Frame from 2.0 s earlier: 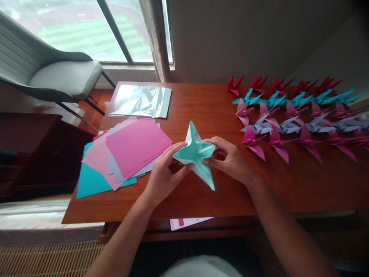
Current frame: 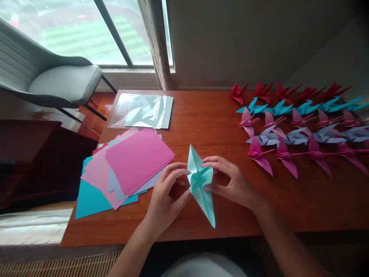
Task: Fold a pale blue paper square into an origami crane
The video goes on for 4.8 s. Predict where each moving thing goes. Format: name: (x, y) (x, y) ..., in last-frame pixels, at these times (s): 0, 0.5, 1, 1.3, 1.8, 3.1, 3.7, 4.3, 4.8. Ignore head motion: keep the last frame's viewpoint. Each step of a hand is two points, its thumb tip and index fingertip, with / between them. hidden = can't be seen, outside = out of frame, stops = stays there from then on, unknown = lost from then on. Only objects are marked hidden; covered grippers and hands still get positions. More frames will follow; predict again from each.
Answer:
left hand: (191, 187)/(192, 175) (192, 189)/(194, 176) (193, 187)/(192, 180) (193, 187)/(192, 182) (193, 186)/(193, 186) (196, 188)/(192, 168) (197, 190)/(196, 175) (196, 186)/(193, 182) (192, 183)/(185, 186)
right hand: (204, 189)/(201, 169) (204, 186)/(202, 174) (203, 186)/(203, 179) (203, 187)/(203, 180) (203, 186)/(202, 175) (203, 184)/(200, 169) (203, 188)/(198, 171) (205, 194)/(201, 169) (206, 208)/(201, 172)

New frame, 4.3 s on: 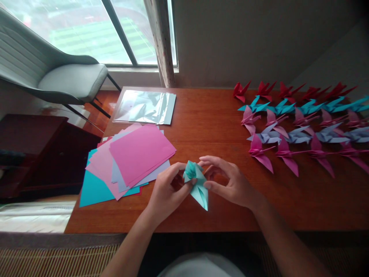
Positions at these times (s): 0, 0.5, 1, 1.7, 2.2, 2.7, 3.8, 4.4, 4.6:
pale blue folded origami paper: (196, 180) (200, 178) (197, 179) (197, 182) (200, 184) (202, 180) (195, 180) (197, 166) (196, 165)
left hand: (196, 179)/(193, 175) (191, 176)/(185, 179) (192, 177)/(185, 177) (198, 183)/(192, 172) (202, 190)/(196, 168) (202, 194)/(189, 180) (193, 180)/(192, 177) (200, 190)/(200, 169) (196, 181)/(201, 168)
right hand: (204, 187)/(201, 162) (205, 199)/(201, 165) (205, 188)/(201, 163) (205, 185)/(200, 171) (202, 184)/(203, 179) (203, 178)/(207, 170) (206, 182)/(199, 184) (206, 176)/(201, 175) (205, 177)/(199, 175)

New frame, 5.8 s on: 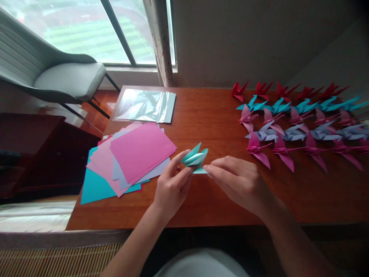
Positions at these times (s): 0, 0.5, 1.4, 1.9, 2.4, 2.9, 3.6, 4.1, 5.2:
pale blue folded origami paper: (196, 160) (195, 160) (204, 169) (204, 171) (205, 170) (200, 164) stops
left hand: (190, 172)/(198, 168) (188, 172)/(197, 170) (201, 183)/(206, 184) (202, 183)/(206, 185) (202, 185)/(207, 185) (191, 176)/(203, 171) (191, 177)/(203, 171) (191, 177)/(204, 173) (195, 178)/(205, 177)
right hand: (214, 175)/(205, 172) (216, 178)/(209, 177) (212, 158)/(209, 159) (210, 159)/(207, 160) (213, 160)/(209, 160) (213, 156)/(214, 157) (212, 158)/(215, 162) (214, 162)/(216, 164) (215, 157)/(215, 155)

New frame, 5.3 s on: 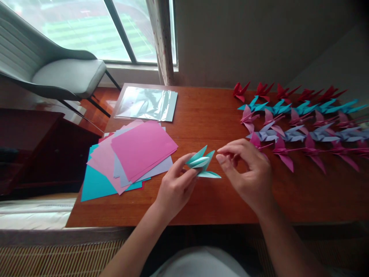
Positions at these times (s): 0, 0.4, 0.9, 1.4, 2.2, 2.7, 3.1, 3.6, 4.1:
pale blue folded origami paper: (202, 163) (200, 162) (200, 161) (204, 167) (209, 171) (209, 171) (211, 173) (208, 185) (209, 177)
left hand: (194, 175)/(202, 171) (193, 174)/(201, 172) (191, 174)/(200, 169) (196, 177)/(206, 174) (201, 181)/(210, 181) (201, 182)/(211, 180) (200, 182)/(213, 181) (199, 191)/(205, 195) (197, 186)/(210, 181)
right hand: (218, 157)/(217, 157) (210, 164)/(209, 163) (213, 162)/(209, 163) (220, 168)/(213, 168) (225, 166)/(220, 172) (224, 168)/(219, 172) (234, 161)/(230, 150) (220, 191)/(218, 166) (215, 174)/(217, 169)

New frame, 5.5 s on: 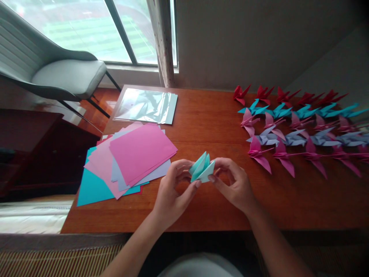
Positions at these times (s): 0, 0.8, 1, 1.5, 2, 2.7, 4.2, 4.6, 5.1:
pale blue folded origami paper: (202, 168) (203, 166) (203, 167) (210, 178) (204, 175) (206, 173) (198, 166) stops
left hand: (199, 181)/(192, 167) (194, 184)/(204, 177) (194, 183)/(206, 179) (196, 186)/(209, 183) (197, 184)/(207, 184) (199, 186)/(205, 180) (204, 182)/(198, 174) (202, 182)/(199, 169) (200, 183)/(201, 168)
right hand: (210, 177)/(211, 167) (208, 184)/(210, 175) (210, 184)/(208, 174) (210, 179)/(205, 177) (213, 178)/(211, 175) (213, 178)/(213, 173) (209, 181)/(211, 172) (208, 180)/(208, 175) (209, 179)/(208, 172)

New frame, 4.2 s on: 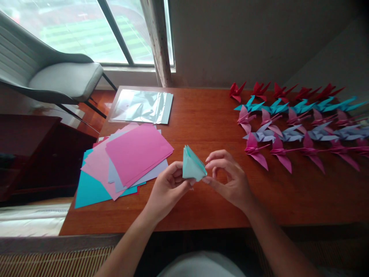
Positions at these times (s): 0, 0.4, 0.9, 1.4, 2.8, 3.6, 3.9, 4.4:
pale blue folded origami paper: (193, 165) (191, 170) (193, 168) (193, 166) (189, 180) (181, 178) (180, 175) (190, 168)
left hand: (199, 181)/(193, 174) (198, 181)/(194, 168) (196, 182)/(196, 167) (194, 176)/(198, 173) (190, 182)/(197, 178) (191, 181)/(190, 181) (192, 178)/(190, 177) (177, 168)/(181, 158)
right hand: (204, 180)/(206, 171) (204, 179)/(203, 173) (204, 178)/(203, 170) (207, 176)/(206, 167) (207, 175)/(206, 174) (196, 187)/(194, 180) (195, 183)/(194, 176) (203, 173)/(201, 168)

